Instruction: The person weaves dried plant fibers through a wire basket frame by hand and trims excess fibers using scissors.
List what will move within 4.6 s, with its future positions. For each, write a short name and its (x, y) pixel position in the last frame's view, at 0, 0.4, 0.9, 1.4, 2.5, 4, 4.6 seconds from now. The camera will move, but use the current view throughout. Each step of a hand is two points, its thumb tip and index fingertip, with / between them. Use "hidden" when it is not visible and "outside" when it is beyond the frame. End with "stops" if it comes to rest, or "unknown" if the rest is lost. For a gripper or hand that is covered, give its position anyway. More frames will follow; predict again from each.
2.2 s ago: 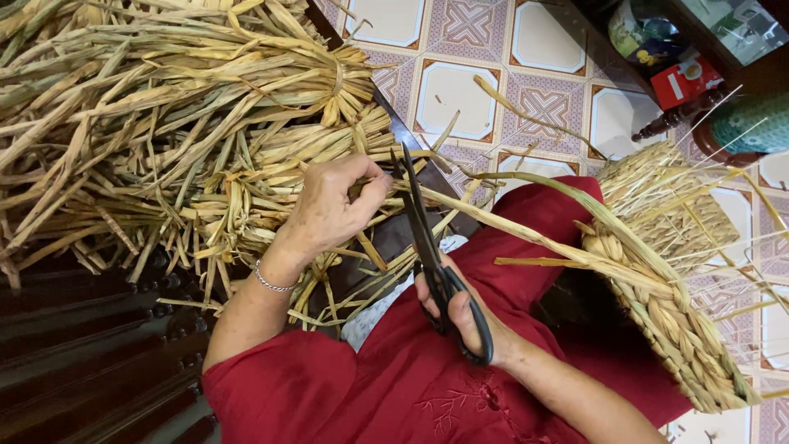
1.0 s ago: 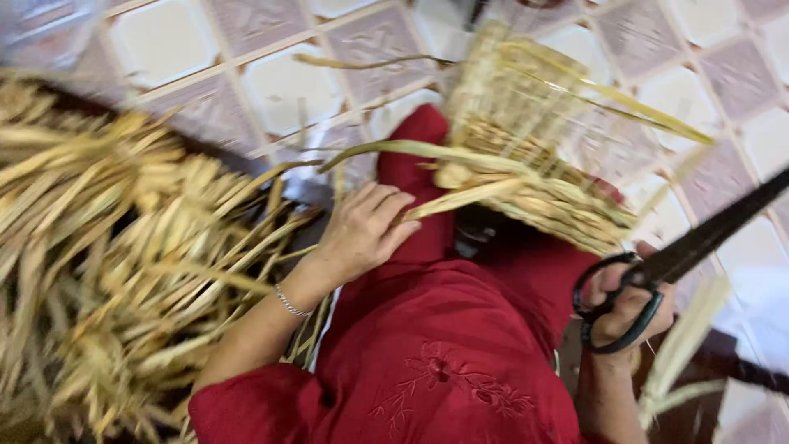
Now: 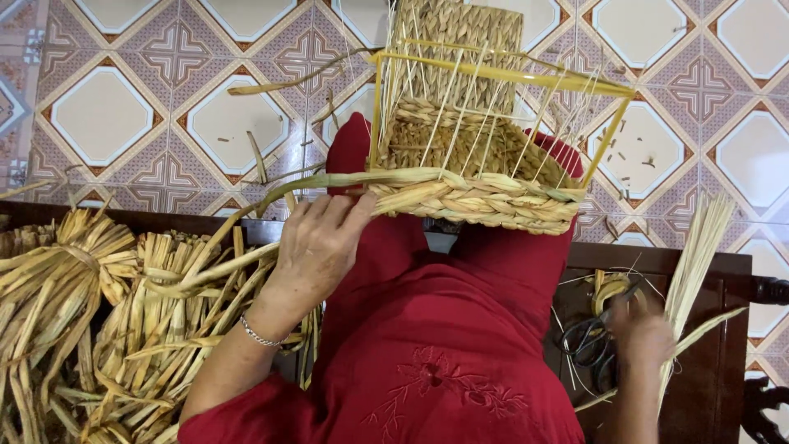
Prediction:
partly woven basket with yellow wire frame: (483, 154) (492, 164) (491, 163) (494, 161) (491, 153) (505, 163) (503, 163)
left hand: (357, 215)/(368, 195) (361, 214)/(367, 191) (413, 180)/(410, 178) (399, 194)/(402, 186) (375, 224)/(375, 208) (402, 175)/(420, 156) (397, 167)/(403, 142)
right hand: (609, 298)/(628, 299) (439, 215)/(437, 179) (443, 194)/(437, 180) (430, 172)/(433, 169) (409, 189)/(401, 168) (407, 180)/(417, 162) (389, 199)/(404, 172)

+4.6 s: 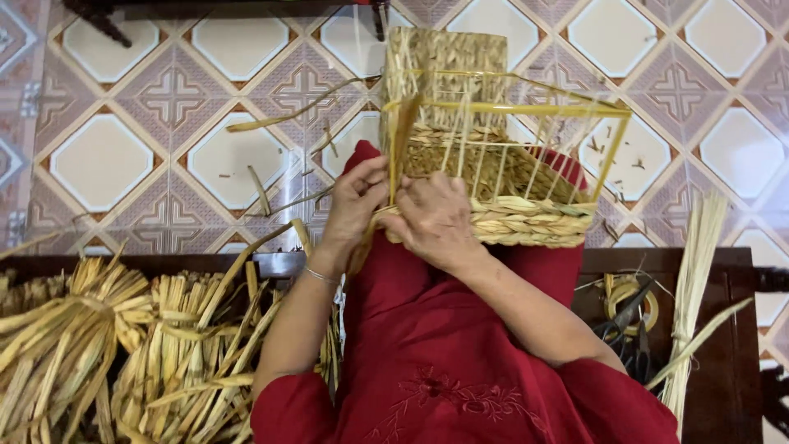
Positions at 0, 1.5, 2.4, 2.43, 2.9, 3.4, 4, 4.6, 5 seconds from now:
partly woven basket with yellow wire frame: (493, 173) (476, 173) (480, 171) (480, 171) (495, 168) (458, 97) (445, 147) (441, 161) (428, 161)
left hand: (390, 183)/(395, 158) (335, 171)/(331, 176) (342, 225)/(334, 221) (339, 221)/(330, 216) (317, 182)/(304, 168) (321, 146)/(292, 131) (352, 190)/(307, 163) (493, 206)/(500, 200) (529, 183)/(537, 170)
right hand: (385, 217)/(398, 190) (380, 183)/(377, 168) (392, 185)/(380, 178) (392, 186)/(379, 182) (391, 177)/(397, 168) (602, 93)/(597, 70) (567, 172)/(578, 147) (556, 188)/(560, 178) (555, 190)/(550, 183)

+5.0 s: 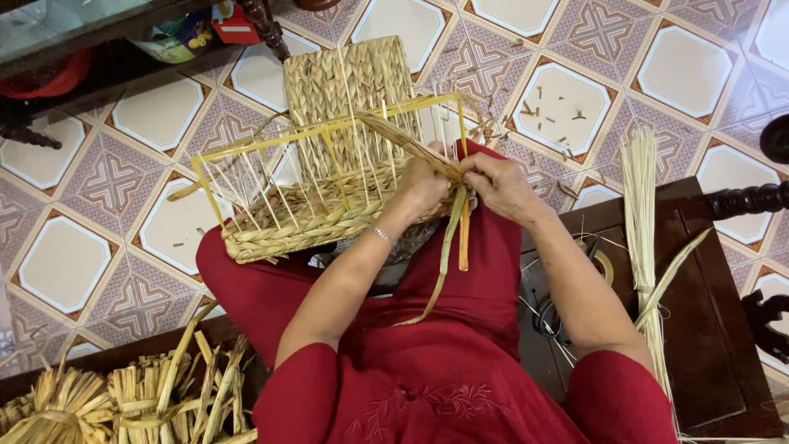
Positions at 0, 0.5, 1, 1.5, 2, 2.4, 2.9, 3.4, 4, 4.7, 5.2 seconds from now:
left hand: (445, 176)/(450, 161) (443, 208)/(445, 192) (408, 208)/(406, 201) (438, 214)/(443, 199) (417, 184)/(417, 183) (410, 183)/(423, 196) (408, 210)/(394, 183) (403, 216)/(398, 201) (403, 197)/(405, 199) (412, 210)/(416, 210) (383, 211)/(375, 209)
right hand: (467, 177)/(460, 171) (450, 176)/(447, 169) (447, 172)/(447, 160) (445, 181)/(433, 176) (447, 186)/(448, 180) (442, 183)/(442, 176) (440, 190)/(436, 182) (434, 172)/(440, 175) (425, 199)/(418, 187) (419, 183)/(414, 177) (414, 181)/(416, 169)

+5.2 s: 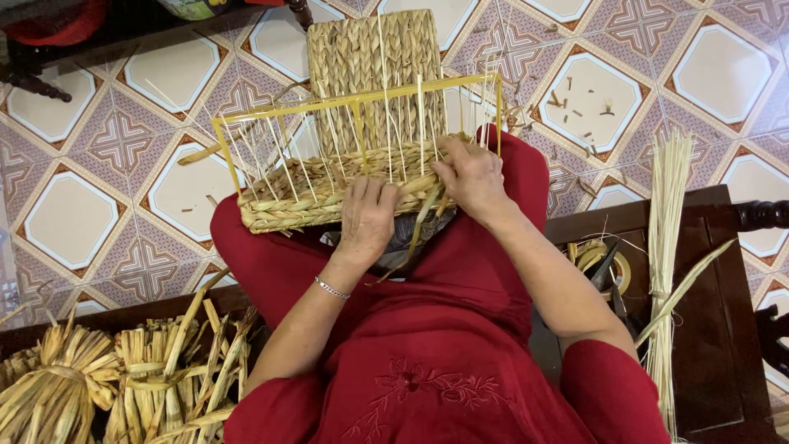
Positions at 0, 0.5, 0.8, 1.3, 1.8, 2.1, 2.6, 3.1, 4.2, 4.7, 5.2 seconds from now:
partly woven basket with yellow wire frame: (364, 160) (362, 160) (367, 163) (362, 161) (365, 161) (367, 159) (368, 158) (380, 150) (369, 151) (359, 159) (364, 164)
long dried fiber strand with thin curled tip: hidden hidden hidden hidden hidden hidden hidden (263, 335) (237, 299) (302, 216) (305, 213)
left hand: (400, 194)/(392, 191) (423, 203)/(417, 198) (407, 188)/(412, 177) (423, 161)/(416, 154) (420, 205)/(424, 190) (384, 193)/(380, 187) (374, 215)/(367, 194) (229, 264)/(228, 262) (210, 239)/(206, 234) (410, 187)/(404, 175) (417, 186)/(416, 182)
right hand: (434, 165)/(438, 153) (437, 174)/(426, 162) (433, 185)/(426, 175) (440, 178)/(435, 171) (426, 177)/(425, 170) (424, 181)/(426, 178) (424, 165)/(429, 160) (455, 152)/(457, 151) (443, 157)/(441, 156) (437, 177)/(439, 173) (429, 176)/(435, 174)

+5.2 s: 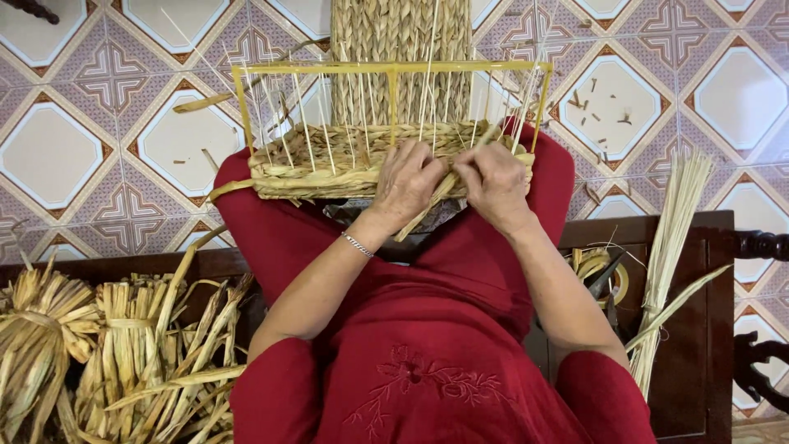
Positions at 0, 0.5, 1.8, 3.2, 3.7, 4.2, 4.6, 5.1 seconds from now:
long dried fiber strand with thin curled tip: (320, 183) (316, 186) (379, 228) (330, 172) (316, 157) (297, 190) (297, 192) (288, 202)
left hand: (441, 171)/(440, 167) (419, 183)/(421, 166) (408, 170)/(401, 158) (425, 149)/(422, 136) (399, 173)/(408, 173) (383, 177)/(373, 170) (409, 199)/(394, 174) (376, 151)/(380, 144)
right hand: (456, 163)/(464, 162) (444, 154)/(442, 148) (440, 168)/(443, 170) (438, 169)/(436, 164) (425, 154)/(425, 148) (422, 156)/(427, 160) (413, 150)/(412, 141) (411, 166)/(408, 156)

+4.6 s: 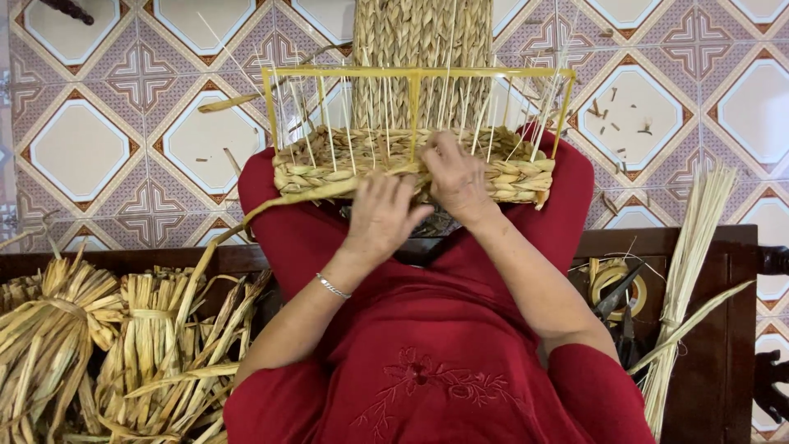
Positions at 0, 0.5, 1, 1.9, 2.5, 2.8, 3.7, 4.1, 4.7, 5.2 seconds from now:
long dried fiber strand with thin curled tip: (314, 194) (306, 204) (313, 216) (316, 217) (319, 220) (377, 225) (379, 227) (375, 234) (387, 200) (351, 229)
long dried fiber strand with brown end: hidden hidden hidden hidden hidden hidden (250, 365) (204, 328) (343, 244) (411, 232)
left hand: (423, 204)/(409, 179) (393, 156)/(397, 149) (405, 162)/(411, 160) (399, 174)/(395, 158) (369, 191)/(365, 191) (347, 252)/(330, 256) (223, 278)/(223, 272) (272, 241)/(269, 228) (348, 213)/(360, 209) (298, 316)/(290, 302)
right hand: (428, 156)/(428, 147) (425, 172)/(424, 162) (434, 154)/(439, 148) (428, 169)/(423, 145) (408, 171)/(410, 149) (424, 164)/(425, 150) (425, 161)/(424, 145) (423, 171)/(425, 151) (415, 180)/(414, 162) (556, 145)/(550, 151)

